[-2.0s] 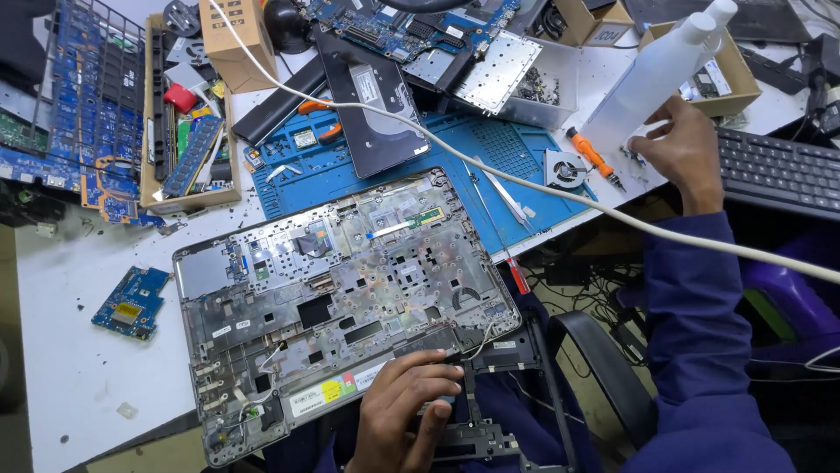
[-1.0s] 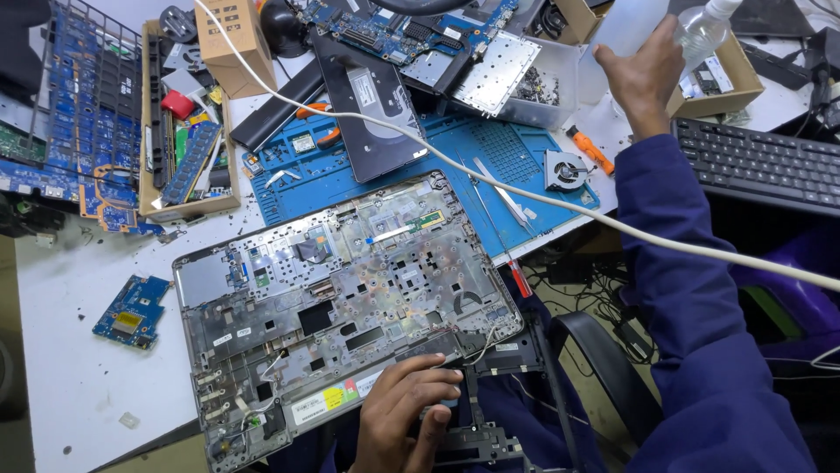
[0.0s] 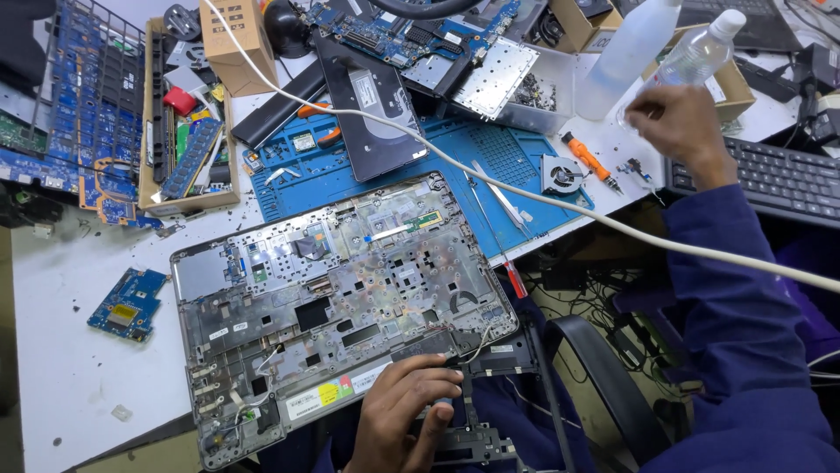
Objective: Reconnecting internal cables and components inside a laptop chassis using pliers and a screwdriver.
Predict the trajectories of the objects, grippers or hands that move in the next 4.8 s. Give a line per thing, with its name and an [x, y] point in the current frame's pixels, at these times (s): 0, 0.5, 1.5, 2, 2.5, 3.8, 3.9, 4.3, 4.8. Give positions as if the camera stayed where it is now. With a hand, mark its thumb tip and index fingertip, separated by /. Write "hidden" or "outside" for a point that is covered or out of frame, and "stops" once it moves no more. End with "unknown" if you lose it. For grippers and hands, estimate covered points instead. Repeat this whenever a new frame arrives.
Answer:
small cable with white connector: hidden hidden [502, 403] [482, 405] [448, 398] hidden hidden hidden hidden
left hand: [447, 401]/[458, 396] [451, 403]/[461, 398] [500, 410]/[490, 408] [482, 402]/[482, 404] [432, 412]/[435, 412] [449, 416]/[450, 411] [450, 414]/[452, 412] [450, 418]/[453, 414] [440, 418]/[441, 416]
right hand: [628, 115]/[630, 109] [608, 140]/[608, 139] [508, 409]/[517, 399] [485, 409]/[485, 409] [473, 389]/[462, 380] [467, 392]/[457, 381] [467, 391]/[458, 381] [470, 363]/[459, 343] [412, 168]/[357, 139]

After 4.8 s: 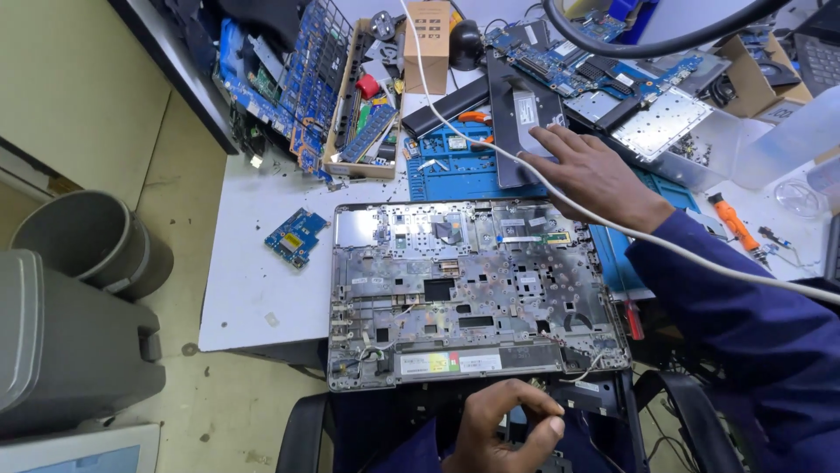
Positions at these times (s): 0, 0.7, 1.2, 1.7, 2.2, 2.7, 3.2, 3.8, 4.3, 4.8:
black laptop keyboard panel: [528, 121] [545, 86] [544, 90] [557, 70] [559, 71] [562, 66] [568, 67] [562, 105] [617, 144] [617, 144]
blue-handled pliers: hidden hidden hidden hidden hidden hidden hidden [502, 212] outside [754, 441]
left hand: [559, 414]/[558, 413] [550, 403]/[551, 402] [563, 420]/[565, 420] [708, 336]/[685, 339] [519, 118]/[519, 129] [522, 124]/[511, 114] [505, 132]/[503, 115] [478, 206]/[469, 201] [733, 432]/[723, 399] [593, 359]/[597, 356]
right hand: [557, 190]/[519, 152] [598, 128]/[574, 115] [587, 135]/[587, 130] [603, 103]/[605, 98] [603, 111]/[598, 101] [602, 108]/[601, 99] [607, 110]/[605, 102] [589, 164]/[591, 154] outside/[747, 368] [712, 418]/[679, 408]

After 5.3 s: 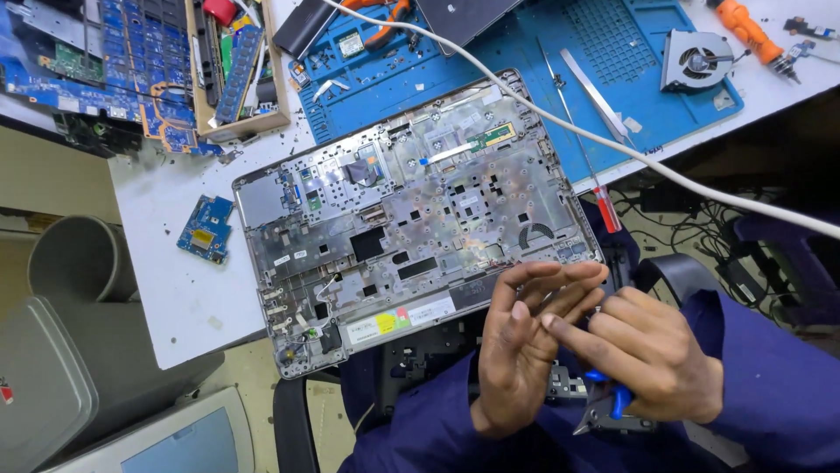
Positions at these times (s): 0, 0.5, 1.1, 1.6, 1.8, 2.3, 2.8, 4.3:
small cable with white connector: hidden hidden [596, 332] [599, 330] [611, 339] [611, 345] [611, 351] [537, 311]
blue-handled pliers: [606, 394] [619, 379] [670, 387] [639, 338] [630, 332] [755, 318] [639, 355] [603, 346]
left hand: [523, 308]/[553, 271] [560, 340]/[579, 288] [591, 334]/[565, 312] [597, 342]/[554, 325] [598, 345]/[563, 325] [540, 322]/[521, 330] [596, 347]/[570, 346] [573, 343]/[557, 355]
right hand: [596, 355]/[552, 320] [580, 342]/[575, 350] [606, 329]/[597, 335] [605, 320]/[613, 305] [598, 323]/[610, 292] [708, 298]/[696, 310] [604, 366]/[604, 336] [568, 352]/[576, 334]

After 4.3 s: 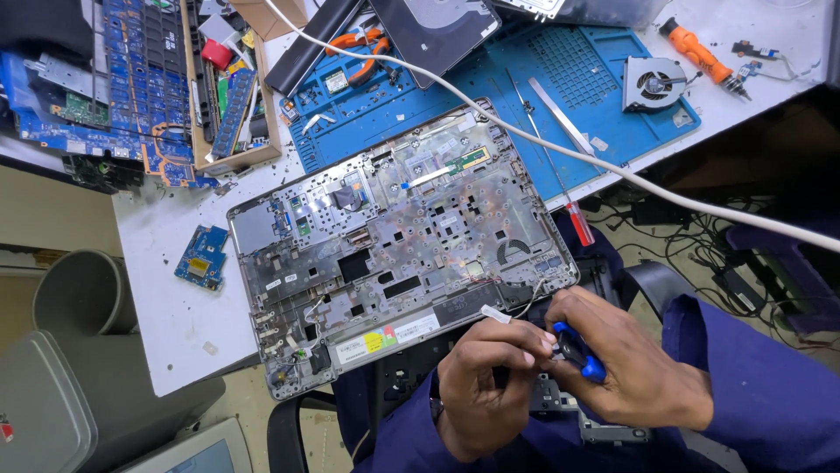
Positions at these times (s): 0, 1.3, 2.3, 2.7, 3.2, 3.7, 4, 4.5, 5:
small cable with white connector: [505, 319] [502, 318] [501, 315] [507, 321] [496, 328] [494, 331] [498, 334] [479, 332] hidden
blue-handled pliers: [576, 352] [572, 358] [573, 364] [574, 368] [572, 365] [571, 365] [572, 368] [567, 361] [616, 374]
left hand: [542, 349]/[524, 360] [545, 354]/[515, 349] [541, 359]/[499, 346] [539, 360]/[498, 348] [537, 356]/[497, 370] [537, 362]/[481, 366] [536, 364]/[487, 371] [520, 365]/[477, 384] [568, 377]/[583, 335]
right hand: [543, 359]/[552, 343] [541, 369]/[549, 356] [541, 377]/[543, 362] [545, 383]/[538, 366] [543, 370]/[526, 358] [548, 374]/[539, 366] [550, 375]/[546, 372] [549, 379]/[536, 349] [611, 408]/[607, 346]

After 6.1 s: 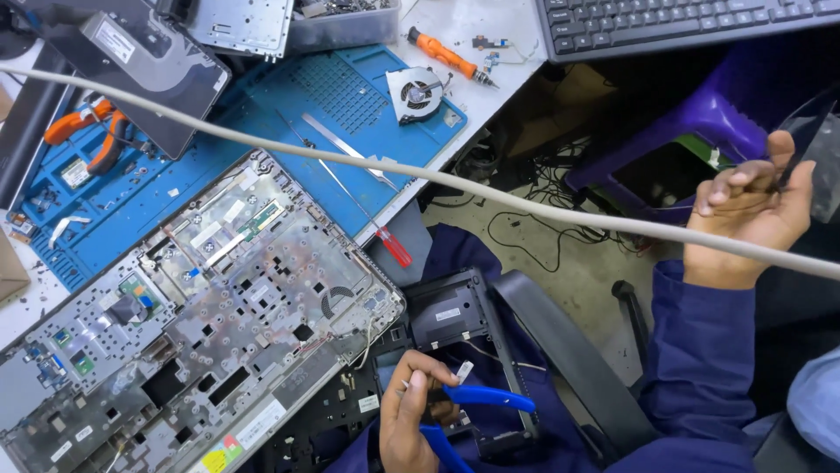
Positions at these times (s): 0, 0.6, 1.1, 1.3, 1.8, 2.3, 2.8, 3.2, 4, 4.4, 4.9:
small cable with white connector: [462, 373] [437, 390] outside [337, 469] hidden hidden hidden hidden hidden hidden hidden
blue-handled pliers: [459, 414] [437, 430] outside outside outside [407, 466] outside outside outside outside outside
blue soldering iron in its stand: [811, 138] [680, 145] [401, 233] [421, 221] [443, 287] [454, 311] [515, 356] [547, 408] outside outside outside
left hand: [420, 368]/[449, 385] [392, 381]/[433, 401] outside [322, 465]/[350, 447] [423, 394]/[438, 398] [418, 335]/[446, 347] [463, 366]/[449, 412] [487, 424]/[454, 461] outside outside outside
right hand: [806, 167]/[772, 137] [638, 224]/[587, 209] [427, 314]/[374, 326] [448, 313]/[397, 330] [454, 345]/[453, 393] [457, 398]/[502, 423] [464, 264]/[434, 235] [416, 221]/[405, 206] unknown

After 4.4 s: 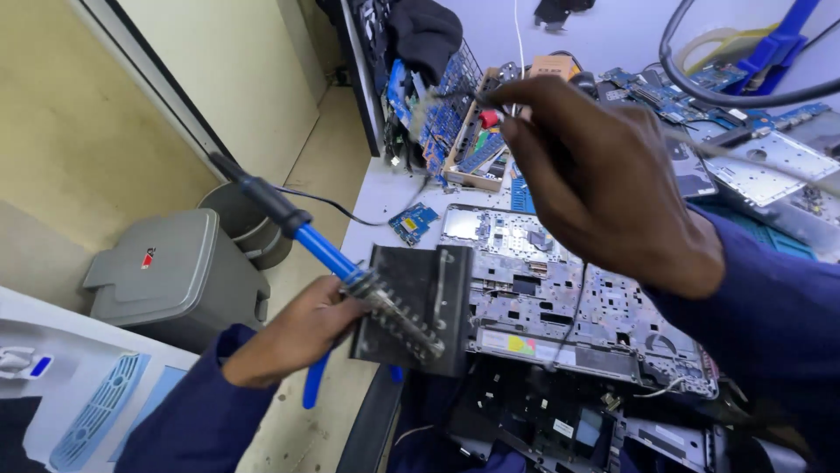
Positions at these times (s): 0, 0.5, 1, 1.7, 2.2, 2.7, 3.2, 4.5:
blue-handled pliers: [339, 372] [267, 334] [299, 304] [319, 268] [306, 266] [309, 264] [325, 259] [531, 364]
blue soldering iron in its stand: [381, 296] [298, 265] [341, 250] [373, 230] [358, 231] [367, 232] [377, 229] [392, 220]
small blue circuit board with yellow label: [413, 222] [413, 222] [413, 222] [413, 222] [415, 226] [425, 190] [428, 254] hidden
left hand: [384, 290]/[393, 314] [290, 268]/[285, 289] [324, 254]/[306, 272] [355, 235]/[335, 244] [344, 232]/[321, 244] [347, 236]/[330, 247] [360, 231]/[348, 246] [569, 320]/[550, 346]
right hand: [515, 127]/[496, 107] [356, 43]/[339, 67] [384, 124]/[373, 117] [452, 131]/[461, 116] [429, 229]/[394, 209] [430, 204]/[409, 162] [433, 267]/[399, 216] [746, 193]/[764, 188]

